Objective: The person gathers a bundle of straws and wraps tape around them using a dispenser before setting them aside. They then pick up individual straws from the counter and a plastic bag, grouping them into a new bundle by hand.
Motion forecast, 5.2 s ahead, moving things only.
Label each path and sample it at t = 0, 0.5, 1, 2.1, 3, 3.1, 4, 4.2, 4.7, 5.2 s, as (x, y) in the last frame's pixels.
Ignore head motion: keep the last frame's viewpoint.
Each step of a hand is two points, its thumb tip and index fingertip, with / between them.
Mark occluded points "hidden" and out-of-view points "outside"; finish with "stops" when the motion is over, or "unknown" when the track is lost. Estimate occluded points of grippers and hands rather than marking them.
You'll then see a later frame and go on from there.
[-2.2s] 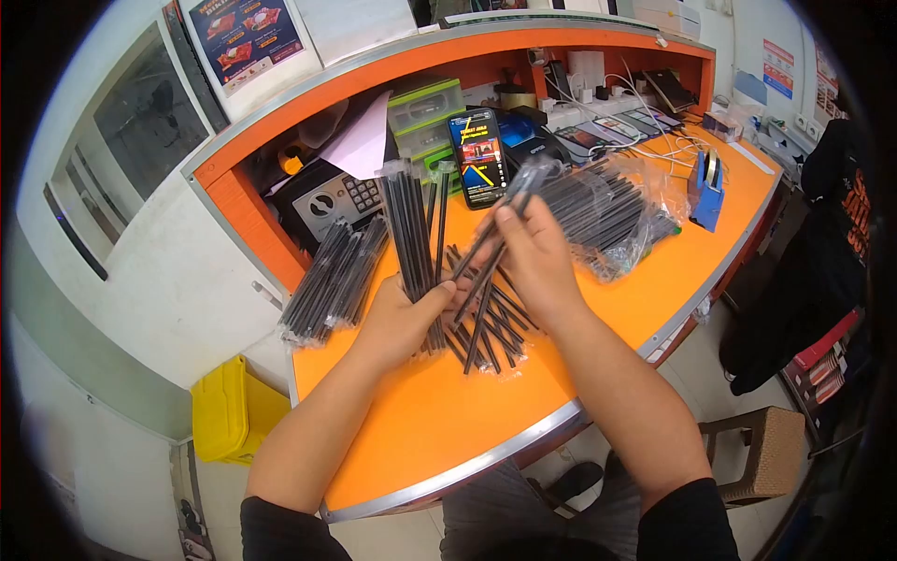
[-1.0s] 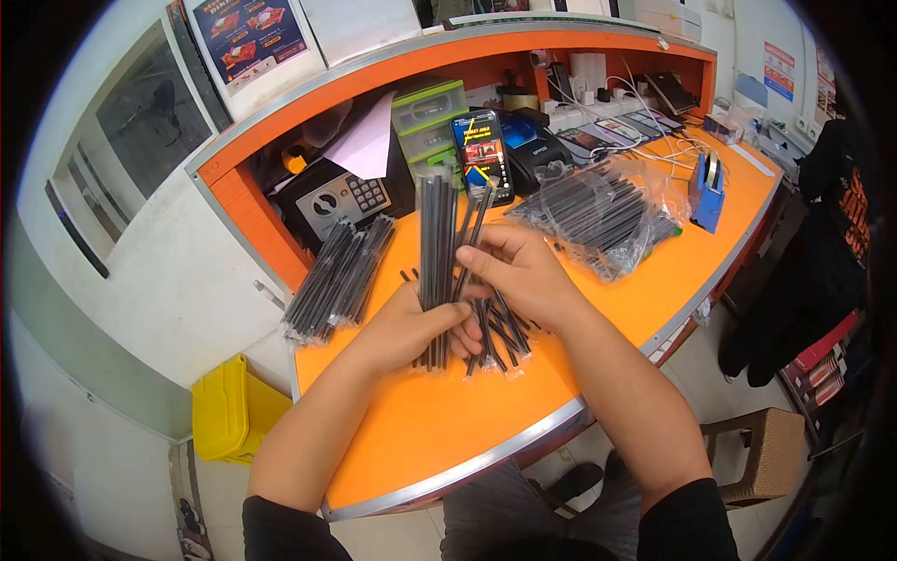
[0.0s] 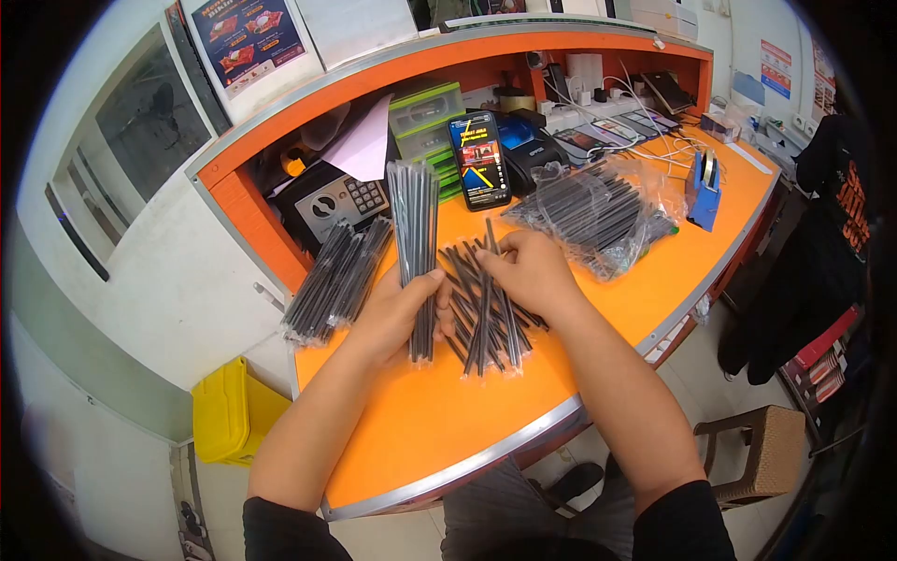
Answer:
bundle of wrapped black straws: (416, 255) (437, 260) (432, 259) (389, 242) (443, 264) (444, 264) (385, 240) (397, 244) (395, 244) (406, 249)
left hand: (442, 273)/(445, 273) (461, 282)/(468, 288) (458, 278)/(466, 285) (419, 255)/(426, 265) (464, 287)/(478, 298) (464, 285)/(478, 296) (418, 255)/(428, 260) (418, 259)/(426, 257) (412, 267)/(416, 254) (427, 262)/(433, 259)
right hand: (484, 255)/(501, 257) (460, 252)/(464, 263) (476, 233)/(472, 247) (476, 247)/(480, 266) (459, 256)/(456, 267) (460, 253)/(458, 263) (477, 244)/(469, 250) (475, 249)/(474, 261) (480, 249)/(482, 264) (478, 244)/(479, 238)

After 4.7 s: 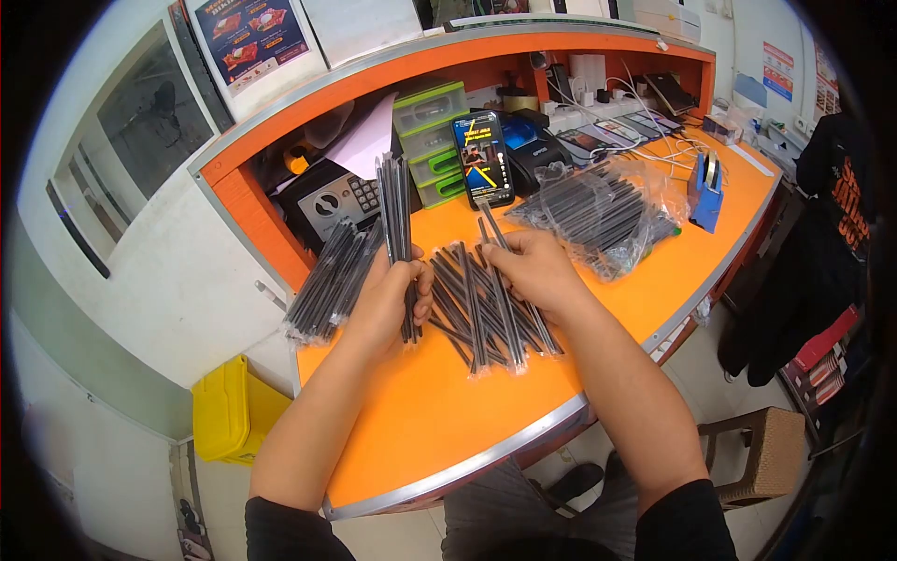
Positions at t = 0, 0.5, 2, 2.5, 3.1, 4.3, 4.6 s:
bundle of wrapped black straws: (399, 243) (411, 247) (390, 241) (383, 244) (667, 206) hidden hidden
left hand: (416, 266)/(420, 253) (432, 260)/(438, 258) (408, 245)/(422, 260) (410, 248)/(428, 232) (443, 266)/(428, 238) stops
right hand: (484, 249)/(486, 263) (482, 243)/(483, 238) (476, 245)/(500, 226) (438, 299)/(430, 267) (712, 259)/(699, 225) (604, 209)/(616, 179) (560, 230)/(583, 198)

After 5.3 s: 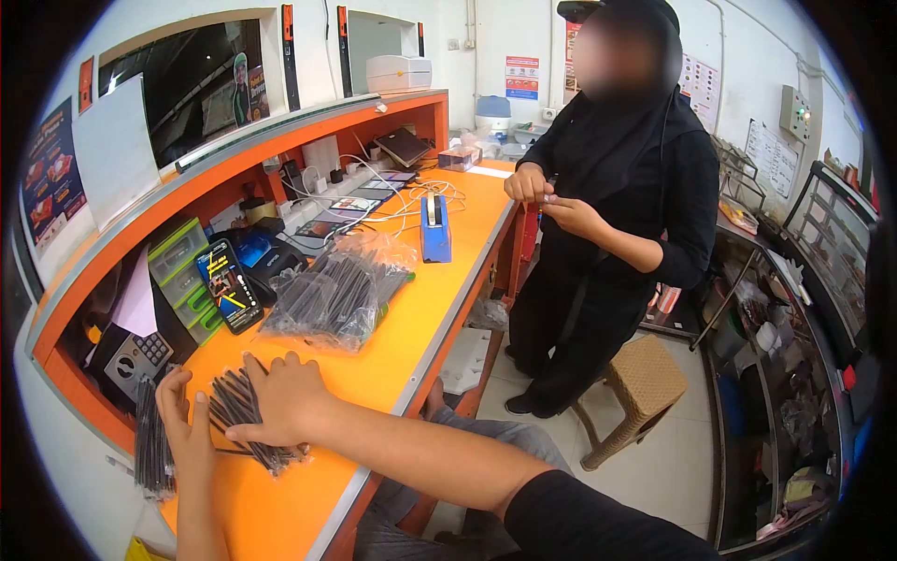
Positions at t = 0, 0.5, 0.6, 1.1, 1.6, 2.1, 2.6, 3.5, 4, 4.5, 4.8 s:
bunch of wrapped black straws: (252, 417) (242, 412) (242, 409) (257, 402) (247, 406) (241, 407) (235, 391) (214, 361) (241, 353) (207, 355) (226, 357)
left hand: (195, 396)/(186, 376) (181, 392)/(177, 374) (183, 392)/(177, 374) (189, 395)/(185, 382) (198, 395)/(197, 378) (203, 397)/(205, 391) (165, 388)/(157, 364) (201, 286)/(203, 253) (205, 317)/(198, 262) (193, 288)/(183, 282) (223, 302)/(213, 288)
right hand: (240, 436)/(260, 354) (256, 446)/(244, 392) (254, 429)/(239, 386) (260, 406)/(242, 383) (277, 414)/(249, 391) (275, 413)/(250, 389) (262, 397)/(247, 381) (222, 403)/(208, 355) (222, 382)/(221, 364) (224, 409)/(222, 382) (239, 406)/(236, 385)

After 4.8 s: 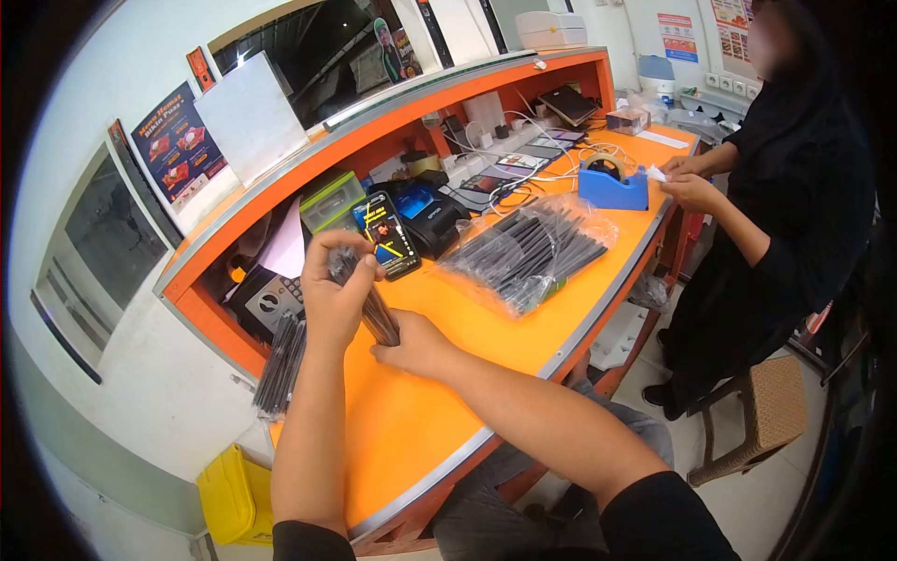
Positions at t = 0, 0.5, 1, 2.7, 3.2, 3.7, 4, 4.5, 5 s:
bunch of wrapped black straws: (371, 306) (368, 309) (375, 310) (347, 354) (344, 347) (340, 339) (338, 334) (324, 324) (334, 327)
left hand: (371, 257)/(362, 244) (353, 250)/(355, 260) (370, 252)/(368, 259) (353, 347)/(336, 345) unknown
right hand: (376, 352)/(378, 331) (373, 352)/(377, 339) (370, 351)/(383, 339) (478, 407)/(477, 387) unknown

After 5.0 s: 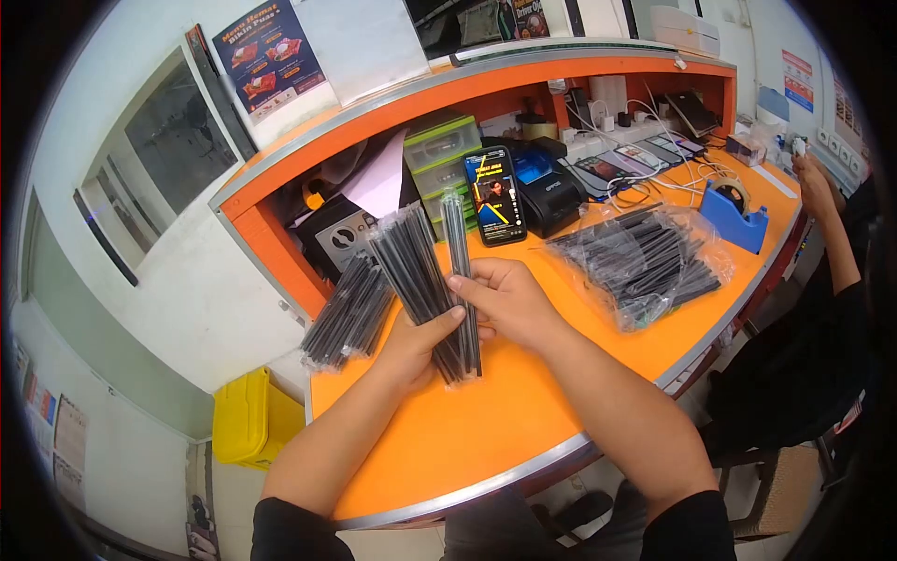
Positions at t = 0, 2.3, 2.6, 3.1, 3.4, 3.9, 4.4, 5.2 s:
bunch of wrapped black straws: (426, 292) hidden (509, 540) (373, 292) (431, 299) (431, 294) (417, 315) (416, 308)

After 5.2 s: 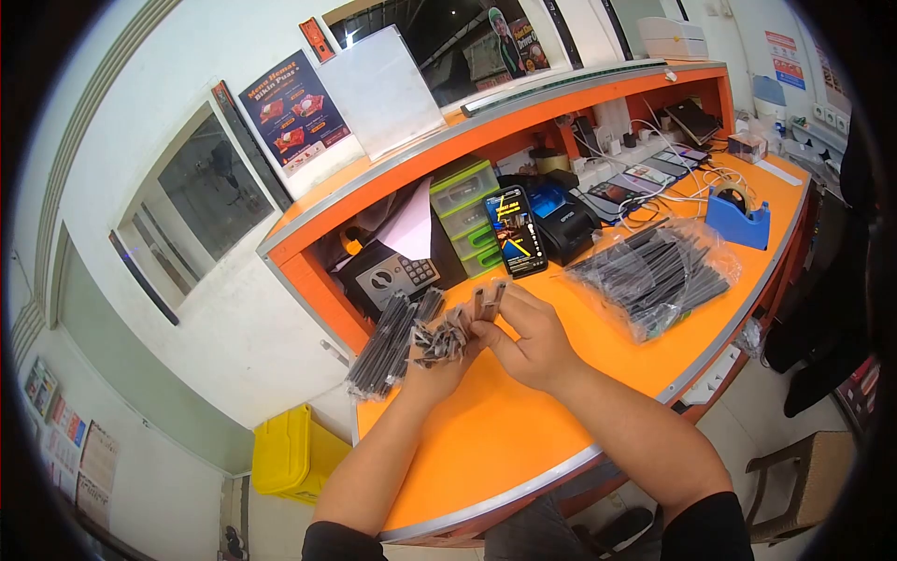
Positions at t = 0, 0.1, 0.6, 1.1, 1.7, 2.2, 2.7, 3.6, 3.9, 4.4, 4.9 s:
bunch of wrapped black straws: (451, 334) (451, 337) (451, 339) (455, 345) (455, 345) (456, 343) (456, 341) (456, 350) (461, 350) stops
left hand: (484, 336)/(483, 313) (480, 336)/(481, 315) (475, 336)/(469, 336) (477, 349)/(476, 339) (482, 351)/(482, 336) (483, 356)/(483, 330) (485, 357)/(485, 333) (483, 364)/(489, 344) (482, 366)/(489, 350) (478, 363)/(492, 346) (475, 366)/(486, 349)
right hand: (476, 330)/(484, 317) (475, 334)/(483, 319) (475, 334)/(469, 312) (474, 347)/(465, 329) (474, 347)/(464, 327) (476, 347)/(463, 324) (479, 346)/(465, 319) (473, 358)/(470, 344) (475, 358)/(476, 346) (476, 362)/(469, 350) (470, 365)/(459, 347)

